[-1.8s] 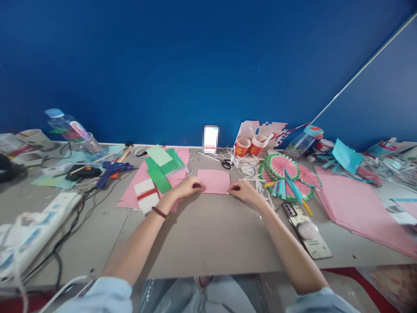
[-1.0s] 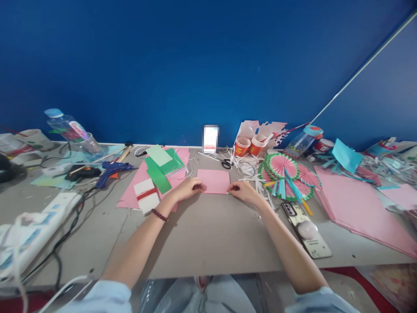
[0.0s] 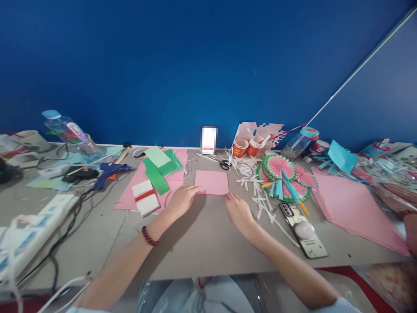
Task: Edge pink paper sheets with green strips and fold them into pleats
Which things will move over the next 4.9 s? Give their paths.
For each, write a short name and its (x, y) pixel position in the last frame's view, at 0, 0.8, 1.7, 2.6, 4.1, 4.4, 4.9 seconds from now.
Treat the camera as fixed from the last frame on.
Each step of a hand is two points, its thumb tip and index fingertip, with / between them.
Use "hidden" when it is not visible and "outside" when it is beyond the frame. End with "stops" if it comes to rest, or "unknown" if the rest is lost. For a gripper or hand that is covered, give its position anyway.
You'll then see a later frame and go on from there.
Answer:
pink paper sheet with green edges: (212, 183) (211, 183) (212, 183) (212, 183) (209, 185) (203, 190) (204, 189)
left hand: (193, 193)/(203, 189) (204, 206)/(208, 195) (211, 212)/(212, 195) (207, 209)/(212, 196) (210, 202)/(215, 199) (213, 203)/(215, 205) (212, 203)/(215, 205)
right hand: (231, 204)/(224, 201) (227, 206)/(221, 198) (220, 210)/(218, 196) (223, 208)/(219, 196) (222, 202)/(218, 198) (221, 207)/(216, 200) (220, 205)/(216, 203)

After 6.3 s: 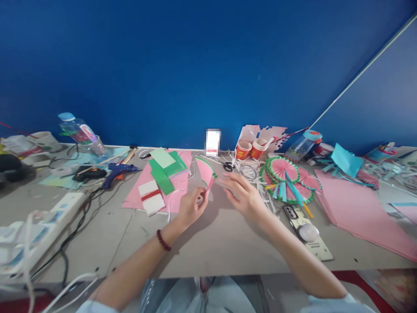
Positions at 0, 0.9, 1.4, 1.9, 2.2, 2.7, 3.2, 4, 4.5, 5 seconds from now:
pink paper sheet with green edges: (206, 175) (217, 176) (212, 181) (211, 185) stops
right hand: (229, 189)/(218, 182) (239, 180)/(233, 180) (232, 190)/(227, 191) (229, 194)/(225, 196) (229, 197)/(226, 200) stops

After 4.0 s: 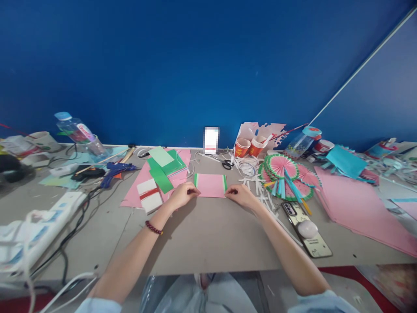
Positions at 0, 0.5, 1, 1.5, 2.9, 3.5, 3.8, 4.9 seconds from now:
left hand: (199, 193)/(200, 195) (199, 193)/(200, 195) (198, 194)/(200, 195) (195, 198)/(201, 199) (210, 213)/(208, 198) (208, 214)/(209, 199) (208, 213)/(209, 199) (208, 196)/(207, 197)
right hand: (227, 195)/(225, 197) (227, 195)/(226, 197) (227, 196)/(226, 197) (227, 196)/(220, 195) (217, 211)/(213, 197) (217, 212)/(213, 197) (219, 210)/(214, 197) (221, 197)/(216, 198)

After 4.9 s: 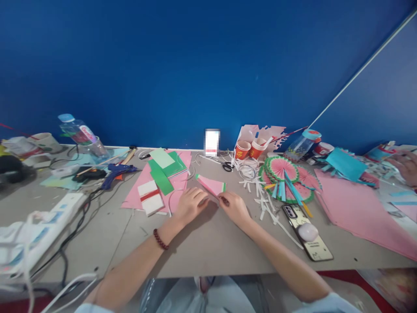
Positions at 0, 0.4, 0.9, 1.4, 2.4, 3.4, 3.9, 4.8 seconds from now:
pink paper sheet with green edges: (211, 186) (221, 182) (221, 180) (219, 184) (217, 184) (213, 188) stops
left hand: (209, 198)/(207, 199) (216, 209)/(214, 197) (203, 195)/(209, 192) (201, 196)/(210, 191) (199, 190)/(202, 192) (205, 198)/(206, 199) (204, 195)/(205, 198) (205, 194)/(204, 197)
right hand: (221, 199)/(217, 200) (218, 199)/(215, 199) (224, 200)/(217, 197) (238, 191)/(227, 184) (235, 189)/(227, 186) (228, 196)/(226, 199) stops

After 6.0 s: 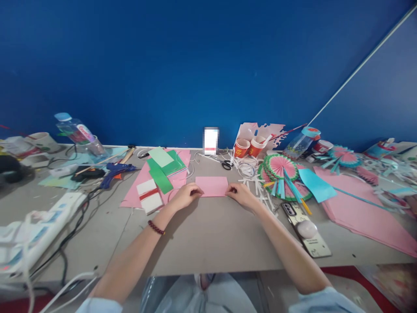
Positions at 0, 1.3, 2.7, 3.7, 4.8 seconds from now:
left hand: (202, 193)/(203, 195) (201, 194)/(203, 195) (198, 202)/(202, 203) (210, 212)/(209, 198) (203, 196)/(204, 196)
right hand: (227, 194)/(227, 195) (227, 193)/(227, 195) (225, 206)/(218, 197) (219, 211)/(214, 196) (224, 198)/(222, 198)

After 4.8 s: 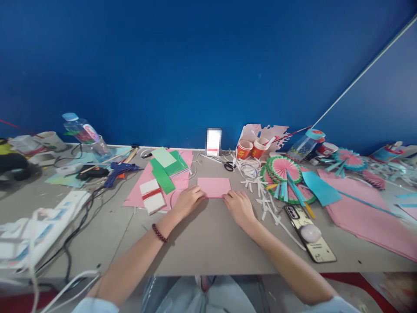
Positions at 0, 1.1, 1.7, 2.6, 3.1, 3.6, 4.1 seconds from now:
left hand: (206, 197)/(206, 197) (203, 193)/(204, 193) (199, 188)/(203, 176) (208, 200)/(218, 195) (203, 195)/(214, 191) (201, 191)/(203, 193) (203, 196)/(204, 196)
right hand: (226, 199)/(225, 200) (230, 193)/(227, 194) (229, 194)/(224, 195) (219, 200)/(215, 197) (230, 194)/(227, 193) (232, 189)/(227, 190) (231, 193)/(229, 195)

